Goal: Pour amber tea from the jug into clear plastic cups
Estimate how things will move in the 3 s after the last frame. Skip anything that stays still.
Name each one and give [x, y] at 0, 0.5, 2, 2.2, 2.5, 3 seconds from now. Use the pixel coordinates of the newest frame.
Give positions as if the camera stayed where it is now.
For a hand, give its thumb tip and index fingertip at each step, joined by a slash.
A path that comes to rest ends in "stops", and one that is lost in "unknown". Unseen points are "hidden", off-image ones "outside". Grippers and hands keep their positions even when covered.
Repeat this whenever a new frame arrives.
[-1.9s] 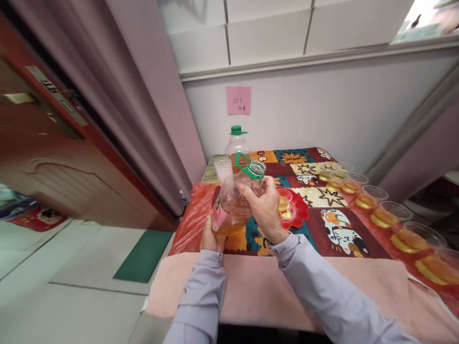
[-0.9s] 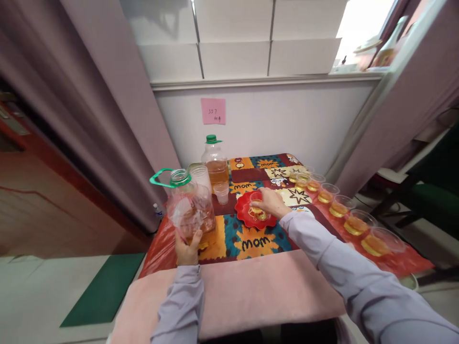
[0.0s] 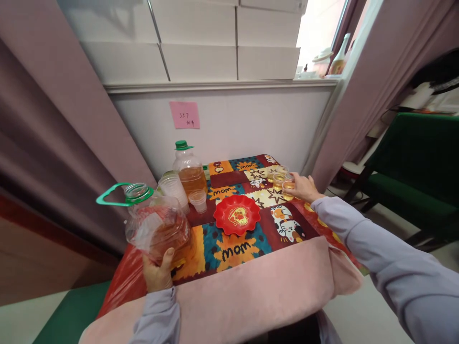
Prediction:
small clear plastic cup: [198, 199] [198, 199] [196, 192] [215, 188] [236, 209] [237, 212]
right hand: [284, 189]/[288, 176] [283, 188]/[290, 178] [199, 194]/[201, 195] [216, 193]/[218, 194] [237, 210]/[239, 212] [236, 216]/[236, 201]

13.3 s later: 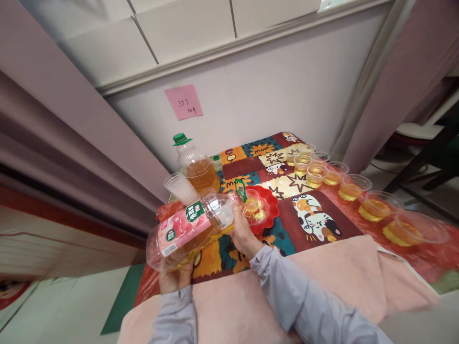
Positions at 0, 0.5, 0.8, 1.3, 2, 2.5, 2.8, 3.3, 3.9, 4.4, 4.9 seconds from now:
small clear plastic cup: [252, 203] [252, 203] [252, 203] [252, 203] [252, 203] [252, 203] [252, 203] [248, 200] [310, 185] [328, 187] [330, 188]
left hand: [164, 252]/[168, 233] [164, 253]/[168, 233] [164, 252]/[169, 232] [168, 244]/[171, 230] [165, 251]/[165, 234] [197, 254]/[162, 241] [190, 252]/[161, 241] [192, 249]/[161, 238] [190, 246]/[159, 236] stops

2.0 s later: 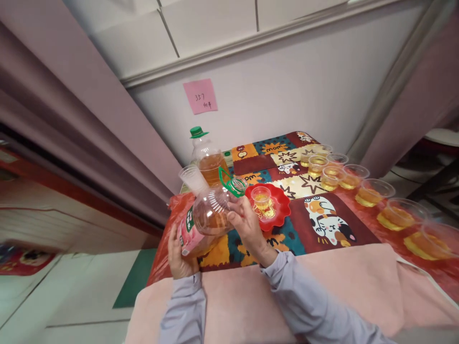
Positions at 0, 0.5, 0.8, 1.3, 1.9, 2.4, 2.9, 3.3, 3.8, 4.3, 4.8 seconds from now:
open plastic tea jug with green handle: [207, 218] [203, 218] [201, 217] [199, 215] [199, 213] [198, 215] [197, 213] [199, 216] [202, 216] stops
small clear plastic cup: [261, 200] [261, 200] [261, 200] [258, 197] [325, 186] [345, 190] [347, 190] [346, 193] stops
left hand: [177, 237]/[177, 222] [206, 243]/[174, 228] [200, 241]/[173, 228] [202, 238]/[174, 225] [200, 235]/[172, 222] [200, 235]/[173, 223] [198, 236]/[172, 224] [198, 238]/[173, 228] stops
right hand: [226, 213]/[227, 201] [216, 226]/[225, 193] [230, 211]/[231, 192] [255, 201]/[257, 187] [321, 189]/[316, 173] [339, 193]/[341, 183] [338, 190]/[347, 180] [287, 185]/[289, 180] unknown

